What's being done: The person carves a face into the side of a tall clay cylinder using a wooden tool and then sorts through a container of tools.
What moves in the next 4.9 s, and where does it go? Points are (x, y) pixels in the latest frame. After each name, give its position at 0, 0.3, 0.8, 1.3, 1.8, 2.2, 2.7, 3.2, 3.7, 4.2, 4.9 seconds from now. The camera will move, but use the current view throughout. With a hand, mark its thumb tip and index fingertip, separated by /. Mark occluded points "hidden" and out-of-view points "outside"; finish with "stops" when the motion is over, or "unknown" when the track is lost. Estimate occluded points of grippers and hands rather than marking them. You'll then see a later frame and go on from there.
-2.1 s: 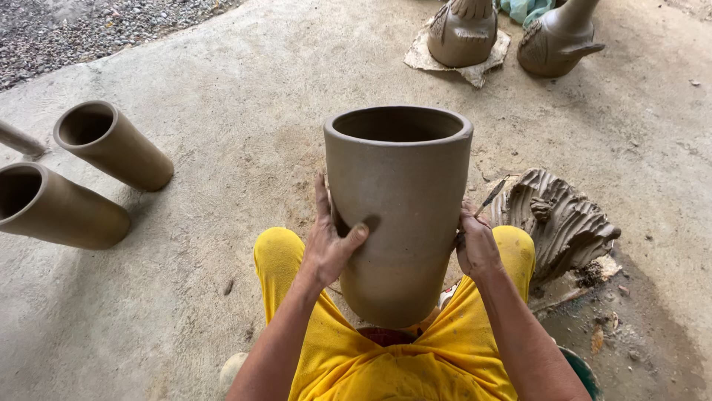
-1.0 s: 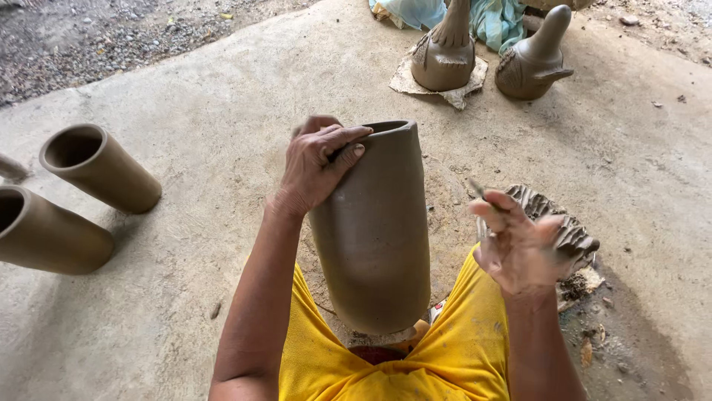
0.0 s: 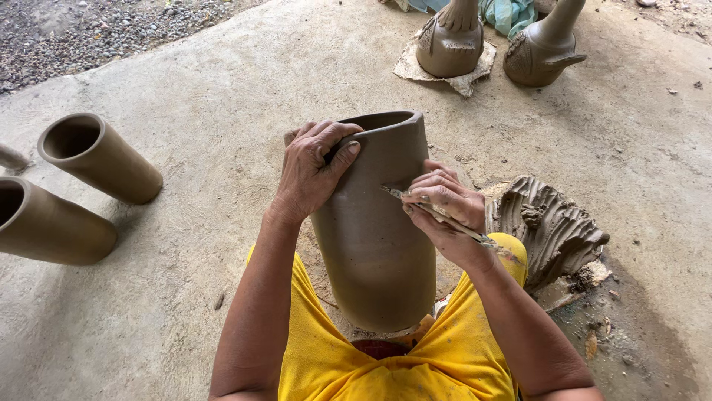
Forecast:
tall clay cylinder: (373, 219) (372, 219) (368, 218) (367, 217) (370, 217) (373, 217) (369, 217) (372, 215) (368, 210) (362, 200) (361, 197)
thin wooden carving tool: (449, 222) (442, 211) (431, 206) (444, 213) (456, 216) (465, 222) (466, 239) (466, 252) (461, 266) (459, 296) (446, 325)
left hand: (360, 144)/(361, 132) (339, 134)/(354, 132) (356, 141)/(349, 133) (358, 142)/(350, 135) (359, 140)/(352, 137) (360, 143)/(354, 138) (352, 140)/(345, 137) (346, 138)/(340, 137) (339, 132)/(332, 131) (325, 127)/(320, 129) (325, 122)/(319, 128)
right hand: (402, 204)/(407, 199) (394, 194)/(399, 188) (387, 194)/(392, 184) (397, 191)/(404, 187) (410, 198)/(418, 194) (423, 208)/(432, 202) (426, 226)/(435, 219) (430, 236)/(439, 232) (432, 250)/(437, 247) (429, 269)/(432, 266) (422, 290)/(425, 289)

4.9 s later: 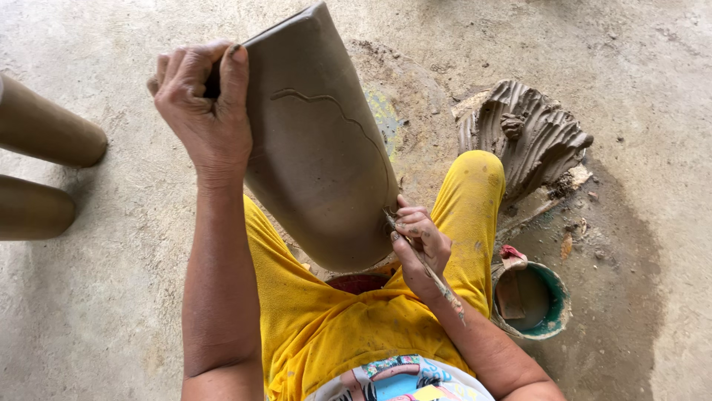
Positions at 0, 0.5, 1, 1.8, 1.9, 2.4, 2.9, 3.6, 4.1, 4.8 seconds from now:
tall clay cylinder: (310, 140) (303, 159) (299, 162) (292, 159) (291, 159) (294, 153) (301, 155) (310, 153) (314, 150) (303, 165)
thin wooden carving tool: (425, 266) (446, 230) (434, 223) (430, 225) (429, 227) (423, 244) (419, 254) (410, 267) (407, 273) (436, 238)
left hand: (239, 47)/(236, 56) (243, 132)/(221, 84) (228, 129)/(204, 92) (217, 135)/(193, 106) (217, 135)/(193, 107) (233, 116)/(209, 99) (243, 119)/(217, 98) (255, 113)/(226, 97) (265, 98)/(228, 94) (239, 129)/(249, 106)
right hand: (397, 233)/(400, 232) (410, 209)/(412, 204) (402, 202)/(404, 198) (395, 205)/(397, 198) (394, 206)/(396, 200) (395, 212)/(396, 212) (395, 217)/(398, 219) (387, 227)/(393, 228) (388, 239)/(392, 241) (395, 205)/(399, 205)

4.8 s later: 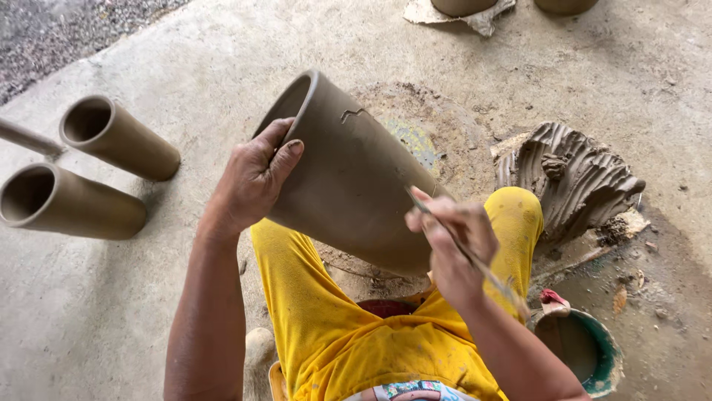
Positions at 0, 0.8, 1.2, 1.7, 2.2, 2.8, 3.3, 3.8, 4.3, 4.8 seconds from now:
tall clay cylinder: (347, 176) (334, 179) (336, 178) (340, 177) (348, 170) (356, 163) stops
thin wooden carving tool: (467, 253) (389, 164) (371, 204) (360, 248) (384, 252) (400, 273) (421, 277) (435, 283) (439, 283) (442, 289)
left hand: (297, 141)/(307, 123) (288, 145)/(287, 124) (285, 139)/(287, 122) (285, 129)/(289, 113) (292, 123)/(295, 112) (299, 117)/(301, 103) (301, 111)/(298, 98) (322, 90)/(296, 100) (327, 91)/(304, 83) (345, 95)/(321, 75)
right hand: (429, 219)/(433, 218) (345, 137)/(350, 141) (331, 167)/(334, 169) (326, 215)/(333, 219) (359, 225)/(364, 231) (375, 241)/(380, 245) (402, 244)/(407, 250) (415, 254)/(415, 255) (412, 259)/(412, 255) (416, 264)/(414, 261)

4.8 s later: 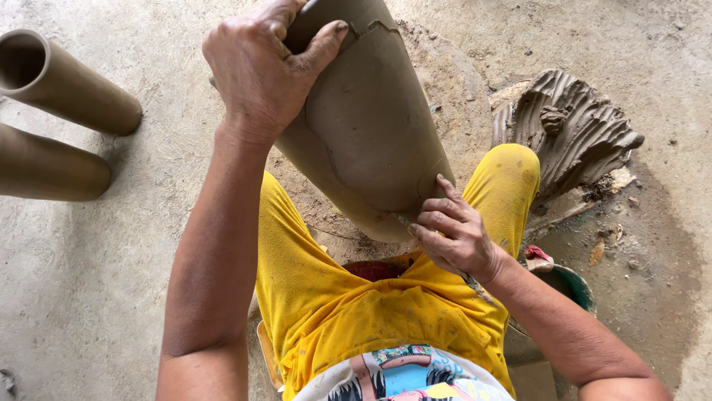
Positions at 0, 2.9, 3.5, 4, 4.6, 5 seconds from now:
tall clay cylinder: (354, 116) (374, 131) (360, 135) (354, 135) (353, 130) (347, 129)
thin wooden carving tool: (445, 260) hidden (491, 118) (471, 117) (477, 98) (499, 149)
left hand: (338, 32)/(309, 4) outside/(329, 34) (324, 31)/(328, 37) (322, 28)/(324, 34) (314, 26)/(321, 34) (292, 38)/(301, 35)
right hand: (417, 233)/(415, 230) (321, 197)/(293, 167) (406, 103)/(415, 94) (388, 104)/(394, 95) (402, 83)/(412, 79) (438, 123)/(446, 118)

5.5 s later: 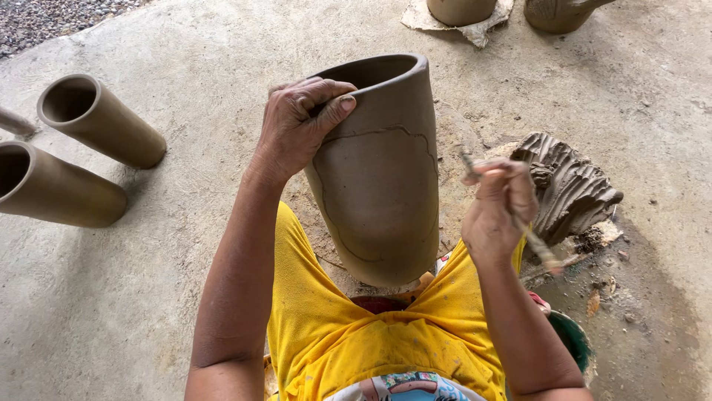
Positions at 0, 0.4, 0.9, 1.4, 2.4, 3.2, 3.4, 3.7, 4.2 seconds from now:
thin wooden carving tool: (512, 214) (476, 209) (471, 190) (467, 182) (473, 180) (474, 187) (477, 190) stops
left hand: (357, 100)/(354, 90) (355, 97)/(347, 97) (354, 93)/(348, 94) (353, 83)/(347, 84) (357, 88)/(353, 85) stops
right hand: (500, 177)/(486, 174) (432, 187)/(440, 179) (418, 179)/(426, 172) (418, 172)/(427, 165) (420, 178)/(429, 167) (421, 184)/(427, 173) stops

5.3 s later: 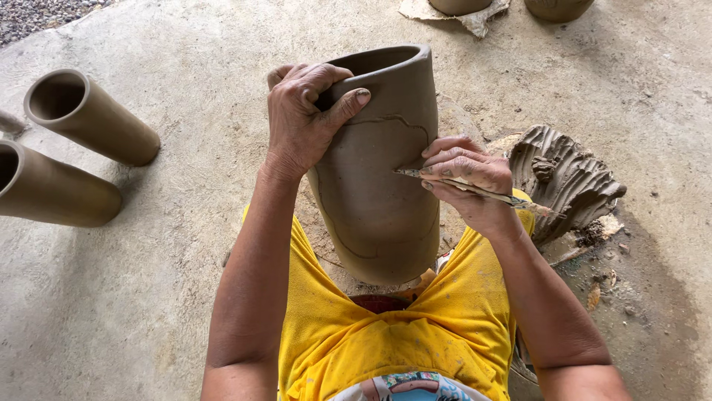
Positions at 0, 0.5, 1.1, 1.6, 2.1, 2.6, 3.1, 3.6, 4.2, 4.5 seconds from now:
tall clay cylinder: (374, 163) (373, 163) (376, 162) (376, 162) (378, 166) (376, 166) (376, 166) (377, 166) (387, 163) (388, 163)
thin wooden carving tool: (478, 192) (481, 191) (496, 192) (502, 196) (493, 203) (475, 215) (484, 205) (497, 197) (447, 269) (437, 256)
left hand: (371, 94)/(351, 83) (370, 97)/(351, 86) (370, 95)/(351, 84) (372, 95)/(351, 85) (375, 98)/(353, 88) (379, 102)/(356, 89) (378, 103)/(355, 88) (372, 98)/(361, 85) (379, 98)/(377, 76) (374, 107)/(365, 84)
right hand: (421, 188)/(427, 174) (423, 185)/(428, 172) (434, 180)/(441, 173) (439, 177)/(446, 176) (436, 185)/(444, 183) (418, 198)/(424, 190) (431, 189)/(437, 182) (450, 179)/(455, 177) (429, 238)/(426, 227) (412, 228)/(421, 213)

